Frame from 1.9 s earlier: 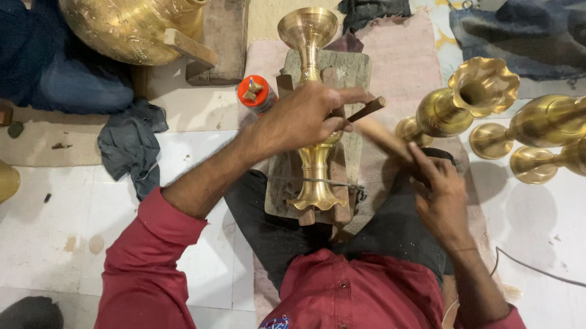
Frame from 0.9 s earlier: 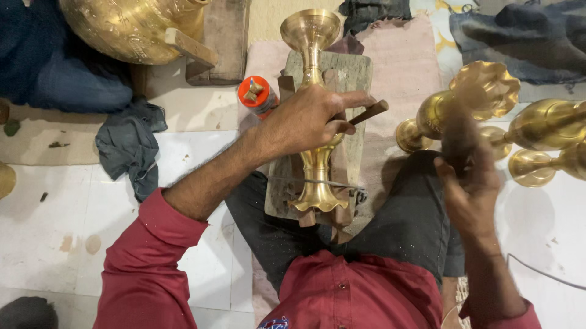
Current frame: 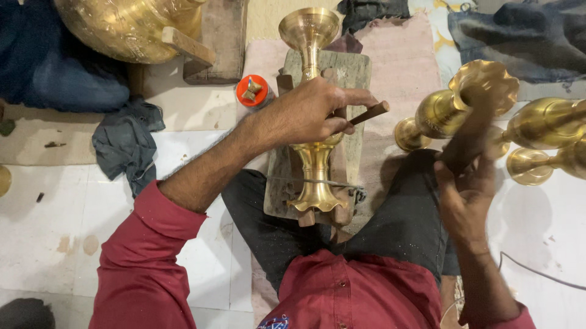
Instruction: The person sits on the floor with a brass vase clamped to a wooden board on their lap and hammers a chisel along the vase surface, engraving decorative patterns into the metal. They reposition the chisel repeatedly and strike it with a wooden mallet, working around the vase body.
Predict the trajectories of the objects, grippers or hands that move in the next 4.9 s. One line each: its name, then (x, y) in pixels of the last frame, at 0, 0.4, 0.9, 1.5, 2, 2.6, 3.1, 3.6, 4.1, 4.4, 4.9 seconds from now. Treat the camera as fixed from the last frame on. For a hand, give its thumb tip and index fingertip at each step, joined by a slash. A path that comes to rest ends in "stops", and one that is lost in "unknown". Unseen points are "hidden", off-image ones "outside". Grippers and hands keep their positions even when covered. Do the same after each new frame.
metal chisel: (368, 114) (368, 114) (355, 114) (358, 114) (360, 115) (363, 117) (364, 116) (337, 111) (339, 112) (343, 109) (347, 109)
wooden mallet stick: (471, 135) (427, 132) (421, 123) (420, 125) (422, 124) (452, 136) (421, 130) (394, 127) (406, 105) (443, 101) (434, 104)
left hand: (353, 130)/(376, 101) (353, 129)/(378, 100) (336, 122)/(362, 94) (345, 131)/(367, 97) (341, 127)/(367, 97) (345, 130)/(374, 100) (340, 123)/(374, 97) (333, 124)/(343, 95) (328, 120)/(342, 88) (336, 127)/(347, 94) (337, 127)/(350, 93)
right hand: (441, 167)/(465, 129) (432, 170)/(444, 131) (431, 158)/(434, 121) (438, 155)/(460, 115) (438, 161)/(448, 126) (429, 159)/(463, 126) (431, 162)/(448, 131) (417, 162)/(412, 124) (439, 135)/(432, 103) (442, 138)/(441, 102) (428, 134)/(450, 86)

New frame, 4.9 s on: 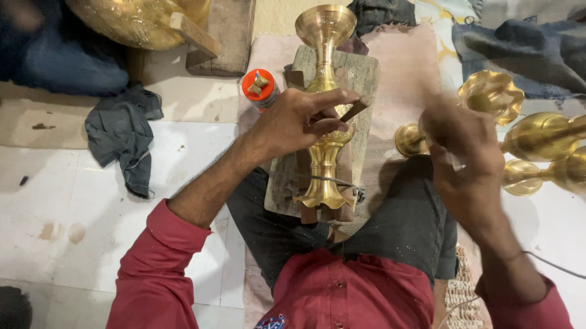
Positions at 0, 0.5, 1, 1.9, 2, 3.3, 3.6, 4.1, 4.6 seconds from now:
metal chisel: (353, 111) (356, 112) (360, 112) (340, 110) (341, 110) (349, 112) (351, 112) (330, 112) (333, 110)
wooden mallet stick: (441, 111) (414, 108) (444, 109) (453, 76) (402, 98) (432, 100) (504, 76) (395, 108) (423, 79)
left hand: (343, 128)/(359, 95) (346, 127)/(364, 97) (347, 125)/(371, 98) (335, 129)/(344, 95) (336, 128)/(344, 92) (340, 130)/(355, 98) (345, 130)/(359, 94) (327, 129)/(331, 95) (329, 127)/(334, 93)
right hand: (432, 140)/(459, 94) (436, 141)/(442, 106) (438, 140)/(460, 101) (433, 129)/(447, 79) (436, 130)/(429, 88) (433, 133)/(439, 93) (436, 126)/(459, 85) (428, 138)/(413, 102) (439, 122)/(434, 72)

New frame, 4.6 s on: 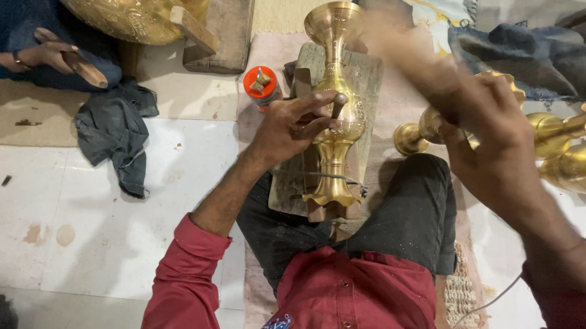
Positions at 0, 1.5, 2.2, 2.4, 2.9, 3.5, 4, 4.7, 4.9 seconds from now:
metal chisel: (337, 108) (342, 112) (345, 111) (339, 106) (282, 133) (277, 137) (276, 143) (276, 145) (293, 116)
wooden mallet stick: (430, 78) (435, 83) (478, 82) (402, 105) (374, 228) (361, 198) (332, 216) (387, 199) (421, 158)
left hand: (332, 126)/(338, 91) (333, 127)/(346, 98) (334, 127)/(349, 99) (332, 112)/(346, 95) (294, 140)/(282, 116) (288, 141)/(270, 123) (286, 142)/(271, 131) (291, 148)/(274, 134) (306, 129)/(297, 104)
right hand: (444, 120)/(442, 70) (434, 121)/(416, 94) (435, 126)/(464, 86) (429, 144)/(428, 106) (351, 218)/(366, 195) (343, 195)/(351, 189) (360, 208)/(348, 191) (366, 214)/(371, 201) (399, 187)/(408, 169)

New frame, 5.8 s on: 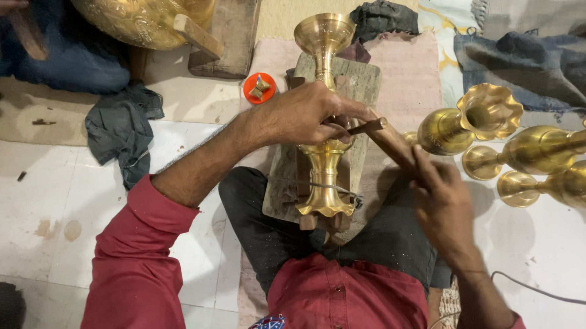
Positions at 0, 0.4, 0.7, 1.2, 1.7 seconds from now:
metal chisel: (366, 127) (366, 127) (360, 123) (330, 116) (331, 118)
wooden mallet stick: (405, 155) (432, 144) (478, 147) (406, 129) (397, 116)
left hand: (346, 137)/(377, 116) (349, 145)/(375, 117) (338, 132)/(364, 112) (330, 134)/(331, 97) (332, 136)/(332, 101)
right hand: (414, 190)/(417, 151) (440, 180)/(453, 147) (452, 172)/(486, 136) (426, 169)/(428, 124) (444, 139)/(414, 113)

